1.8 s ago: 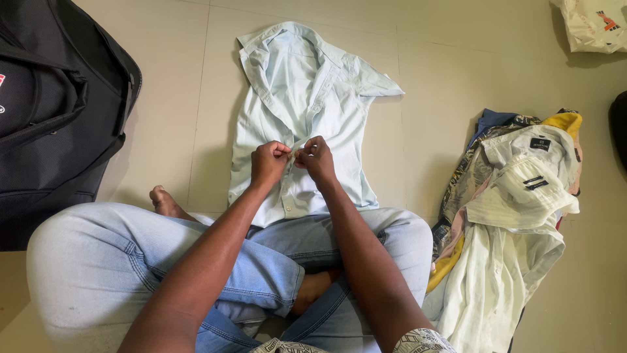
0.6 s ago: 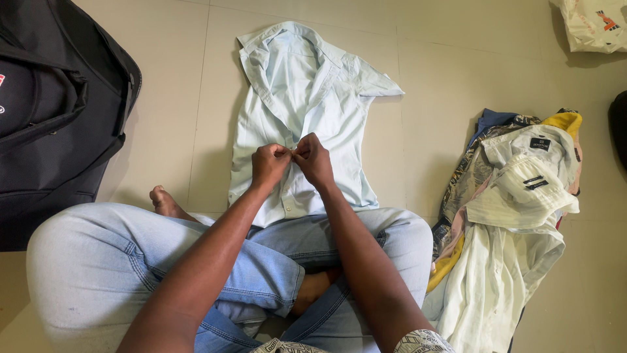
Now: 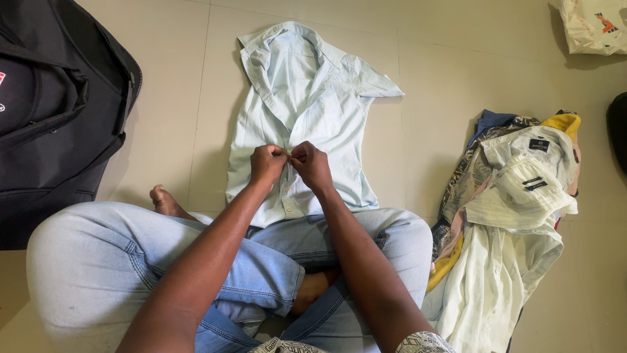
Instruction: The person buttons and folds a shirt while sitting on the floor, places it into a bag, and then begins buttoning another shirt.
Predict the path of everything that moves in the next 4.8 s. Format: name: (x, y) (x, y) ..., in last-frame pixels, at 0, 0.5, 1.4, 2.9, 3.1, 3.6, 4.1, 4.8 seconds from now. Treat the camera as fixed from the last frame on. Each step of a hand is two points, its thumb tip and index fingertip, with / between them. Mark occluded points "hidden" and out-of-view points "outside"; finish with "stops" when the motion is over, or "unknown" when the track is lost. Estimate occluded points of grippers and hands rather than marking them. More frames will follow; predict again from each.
light blue short-sleeved shirt: (301, 131) (300, 131) (300, 131) (293, 143) (294, 142) (294, 139) stops
left hand: (286, 155)/(285, 155) (284, 156)/(284, 153) (288, 152)/(287, 151) (279, 148)/(272, 153) (280, 148)/(276, 153) (285, 149)/(280, 148) (279, 150)/(274, 147) (283, 153)/(283, 143)
right hand: (291, 159)/(295, 154) (291, 159)/(292, 155) (294, 157)/(293, 155) (296, 152)/(300, 149) (287, 156)/(285, 151) (288, 150)/(285, 153) (293, 153)/(293, 143) (293, 150)/(302, 139)

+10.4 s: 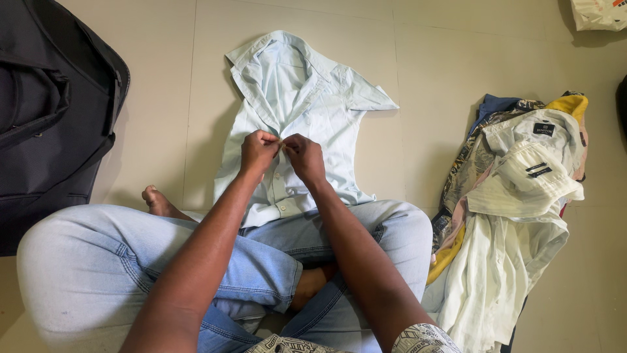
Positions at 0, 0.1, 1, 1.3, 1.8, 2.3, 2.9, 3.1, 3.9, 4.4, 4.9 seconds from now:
light blue short-sleeved shirt: (291, 130) (290, 130) (291, 132) (288, 146) (289, 147) (294, 144) (305, 150) (308, 150) (309, 148) (293, 140) (280, 155)
left hand: (280, 143)/(276, 140) (280, 144)/(277, 140) (279, 151)/(268, 137) (278, 185)/(260, 148) (262, 128)/(238, 122) (287, 130)/(281, 111) (285, 111)/(287, 115) (287, 105)/(283, 104) (266, 128)/(262, 111) (268, 140)/(259, 102) (252, 168)/(241, 157)
right hand: (287, 147)/(286, 142) (287, 147)/(287, 142) (308, 136)/(313, 125) (306, 178)/(332, 136) (297, 142)/(306, 132) (289, 149)/(294, 127) (317, 131)/(311, 141) (328, 128)/(320, 141) (340, 127)/(329, 135) (323, 126)/(330, 115) (302, 157)/(309, 157)

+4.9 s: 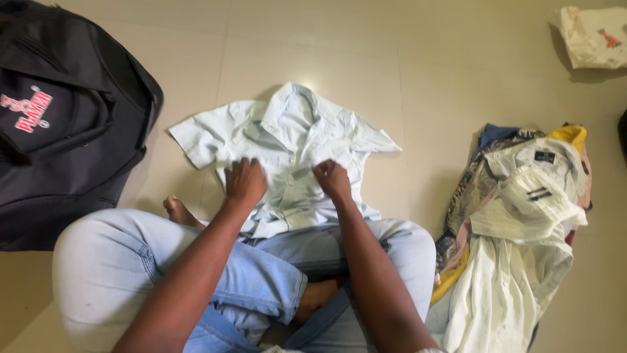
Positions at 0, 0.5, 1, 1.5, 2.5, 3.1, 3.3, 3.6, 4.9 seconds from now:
light blue short-sleeved shirt: (292, 165) (297, 161) (295, 164) (291, 160) (294, 157) stops
left hand: (265, 176)/(256, 166) (290, 159)/(292, 155) (287, 155)/(287, 153) (289, 149)/(281, 145) (289, 146)/(289, 142) (288, 143)/(288, 137) (290, 143)/(290, 137) (291, 141)/(289, 136) (291, 144)/(291, 141)
right hand: (312, 167)/(318, 168) (306, 157)/(307, 147) (308, 160)/(304, 152) (293, 151)/(290, 149) (299, 148)/(308, 139) (299, 144)/(307, 135) (297, 145)/(305, 135) (298, 143)/(305, 132) (297, 144)/(308, 138)

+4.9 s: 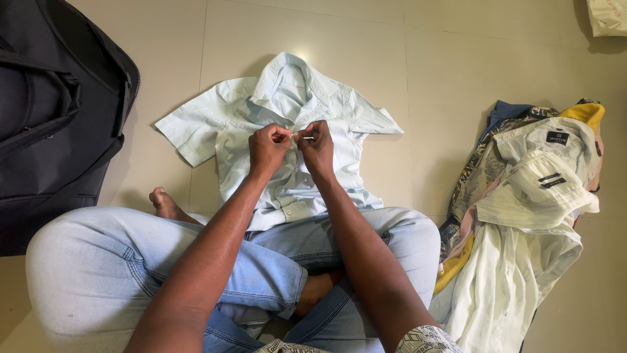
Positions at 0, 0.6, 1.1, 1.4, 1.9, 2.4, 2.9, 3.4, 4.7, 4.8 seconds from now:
light blue short-sleeved shirt: (293, 148) (292, 148) (292, 148) (290, 148) (290, 149) (290, 150) (291, 149) (291, 148) (287, 162) (287, 161)
left hand: (290, 137)/(289, 134) (288, 136)/(288, 132) (289, 136)/(289, 137) (288, 135)/(286, 135) (288, 135)/(286, 134) (288, 136)/(286, 134) (287, 137)/(285, 135) (286, 139)/(281, 132) (275, 135)/(265, 140) (281, 132)/(275, 135)
right hand: (297, 137)/(309, 130) (298, 139)/(305, 129) (292, 141)/(300, 134) (290, 141)/(299, 136) (291, 143)/(294, 139) (291, 142)/(294, 138) (292, 143)/(293, 137) (294, 144)/(296, 134) (306, 138)/(306, 134) (300, 140)/(295, 132)

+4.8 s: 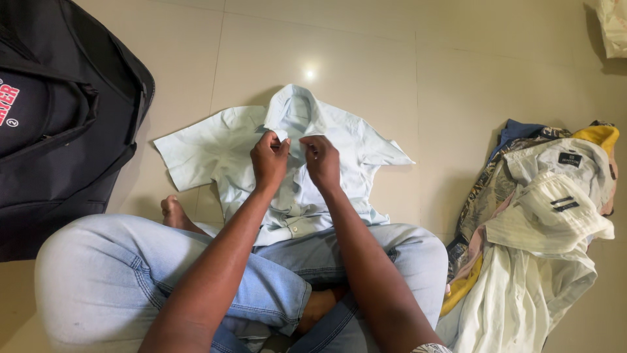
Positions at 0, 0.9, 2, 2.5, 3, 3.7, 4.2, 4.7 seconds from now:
left hand: (289, 139)/(283, 142) (293, 149)/(289, 149) (297, 152)/(297, 148) (296, 150)/(295, 145) (295, 149)/(294, 146) (290, 150)/(292, 146) stops
right hand: (307, 147)/(303, 139) (303, 155)/(304, 146) (305, 149)/(315, 145) (304, 147)/(312, 144) (304, 147)/(312, 145) (297, 151)/(307, 145) stops

